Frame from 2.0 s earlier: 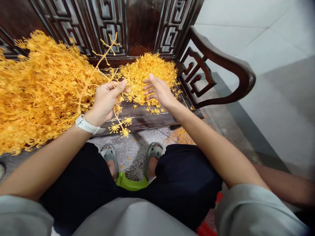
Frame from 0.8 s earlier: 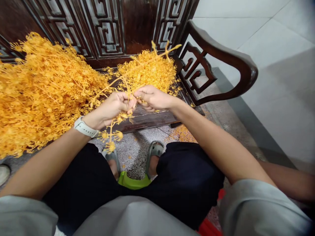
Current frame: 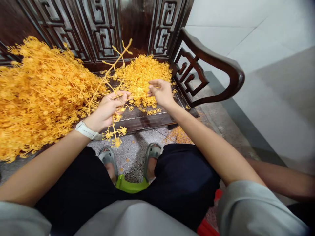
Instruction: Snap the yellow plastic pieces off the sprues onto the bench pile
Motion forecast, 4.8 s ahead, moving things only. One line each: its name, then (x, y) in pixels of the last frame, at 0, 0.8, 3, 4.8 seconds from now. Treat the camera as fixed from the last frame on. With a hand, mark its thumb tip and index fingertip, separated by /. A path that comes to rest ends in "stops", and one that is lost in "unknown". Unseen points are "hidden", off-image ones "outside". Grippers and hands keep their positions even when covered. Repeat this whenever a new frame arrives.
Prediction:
yellow plastic branching sprue: (109, 88) (115, 98) (100, 110) (79, 95)
left hand: (131, 97)/(129, 97) (136, 106)/(134, 107) (106, 115)/(106, 118) (94, 103)/(96, 97)
right hand: (148, 86)/(149, 85) (130, 93)/(137, 101) unknown

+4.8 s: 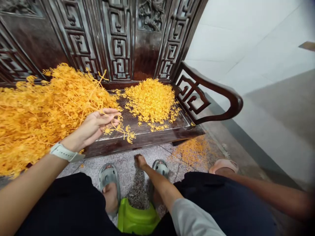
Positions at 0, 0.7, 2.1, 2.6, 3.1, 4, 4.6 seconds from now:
yellow plastic branching sprue: (102, 110) (108, 101) (108, 81) (122, 76) (102, 86) (98, 83) (117, 86)
left hand: (115, 117)/(117, 112) (118, 106)/(120, 100) (118, 75)/(119, 80) (131, 77)/(133, 83) (110, 79)/(108, 83) (99, 81)/(103, 84) (120, 81)/(123, 85)

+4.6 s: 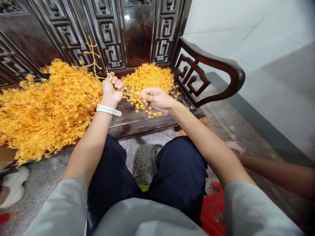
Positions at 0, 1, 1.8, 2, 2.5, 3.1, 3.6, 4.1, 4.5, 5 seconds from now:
yellow plastic branching sprue: (103, 76) (93, 66) (125, 71) (124, 69) (131, 67) (190, 51) hidden hidden hidden hidden
left hand: (109, 70)/(110, 74) (102, 63)/(109, 63) (132, 72)/(134, 78) (131, 69)/(131, 76) (130, 77)/(129, 74) (139, 89)/(136, 85) (141, 91)/(140, 88) (110, 91)/(108, 88) (74, 92)/(69, 89) (78, 95)/(70, 91)
right hand: (135, 94)/(143, 100) (157, 86)/(156, 84) (139, 104)/(140, 106) (138, 104)/(143, 105) (152, 89)/(154, 85) (197, 71)/(194, 74) (175, 130)/(171, 129) (158, 127)/(159, 131) (95, 104)/(96, 101) (96, 101)/(96, 104)

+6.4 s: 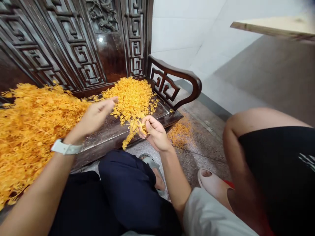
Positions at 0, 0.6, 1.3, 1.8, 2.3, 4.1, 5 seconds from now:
yellow plastic branching sprue: (135, 128) (136, 128) (106, 133) (120, 124) (118, 137) (115, 119) (98, 129)
left hand: (114, 105)/(115, 99) (144, 128)/(136, 133) (117, 119)/(110, 125) (126, 100)/(127, 110) (130, 113)/(125, 121) (118, 102)/(121, 101) (88, 94)/(96, 103)
right hand: (145, 120)/(144, 125) (162, 97)/(159, 112) (151, 67)/(141, 78) (131, 105)/(131, 103) (124, 104)/(125, 102) (122, 100)/(124, 104) (130, 140)/(127, 142)

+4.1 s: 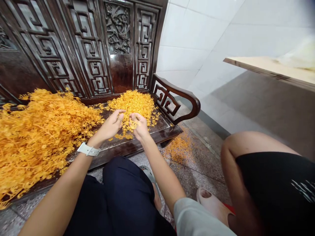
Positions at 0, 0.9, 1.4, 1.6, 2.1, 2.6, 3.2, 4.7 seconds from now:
yellow plastic branching sprue: (121, 130) (105, 138) (113, 141) (114, 143) (113, 141) (119, 144) (108, 125) (118, 151)
left hand: (126, 115)/(128, 114) (102, 106)/(107, 115) (117, 114)/(119, 121) (118, 115)/(119, 123) (117, 119)/(118, 122) (128, 123)/(131, 126) (106, 105)/(108, 114) (118, 114)/(114, 122)
right hand: (129, 113)/(130, 117) (135, 152)/(131, 154) (132, 117)/(131, 116) (129, 121)/(128, 119) (126, 121)/(127, 123) (141, 135)/(138, 132) (127, 158)/(122, 155) (128, 124)/(131, 129)

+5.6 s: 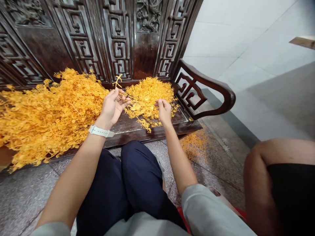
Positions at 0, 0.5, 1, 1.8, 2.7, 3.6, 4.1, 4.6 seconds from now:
yellow plastic branching sprue: (129, 104) (134, 120) (139, 120) (141, 120) (135, 126) (143, 129) (150, 136) (139, 138)
left hand: (119, 86)/(121, 93) (137, 102)/(133, 103) (146, 112)/(140, 109) (149, 103)/(144, 109) (125, 92)/(123, 98) (155, 117)/(145, 119) (164, 128)/(157, 130) (159, 111)/(151, 113)
right hand: (159, 99)/(155, 103) (146, 105)/(149, 105) (150, 98)/(140, 107) (150, 98)/(144, 111) (161, 103)/(159, 119) (148, 99)/(155, 111) (179, 92)/(175, 113) (162, 99)/(165, 99)

